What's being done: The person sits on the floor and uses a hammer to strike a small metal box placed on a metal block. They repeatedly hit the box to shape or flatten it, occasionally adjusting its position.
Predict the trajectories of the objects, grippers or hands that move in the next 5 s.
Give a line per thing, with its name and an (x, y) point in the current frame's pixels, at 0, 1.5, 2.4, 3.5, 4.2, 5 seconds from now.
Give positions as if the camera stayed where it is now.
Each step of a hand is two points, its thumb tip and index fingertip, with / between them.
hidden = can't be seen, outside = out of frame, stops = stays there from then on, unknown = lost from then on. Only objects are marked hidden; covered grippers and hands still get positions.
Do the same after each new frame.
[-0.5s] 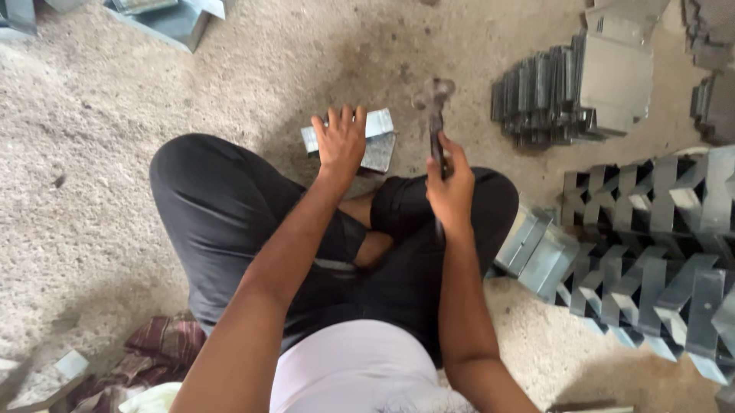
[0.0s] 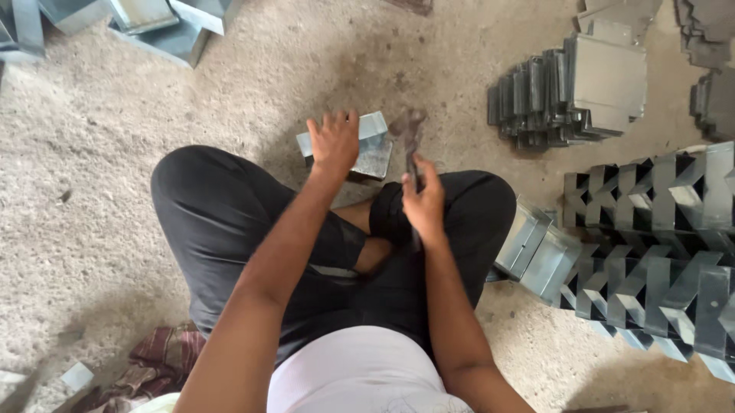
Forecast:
ball-peen hammer: (412, 170) (403, 184) (458, 165) (407, 208) (399, 210) (405, 205)
small sheet-metal box: (341, 134) (337, 120) (343, 137) (371, 130) (324, 117) hidden
left hand: (348, 126)/(349, 110) (362, 152)/(354, 149) (374, 119)/(360, 131) (345, 125)/(343, 120) (325, 105)/(317, 98) (232, 2)/outside
right hand: (403, 172)/(413, 153) (393, 184)/(403, 166) (449, 186)/(457, 167) (402, 226)/(412, 203) (392, 217)/(402, 195) (442, 174)/(460, 152)

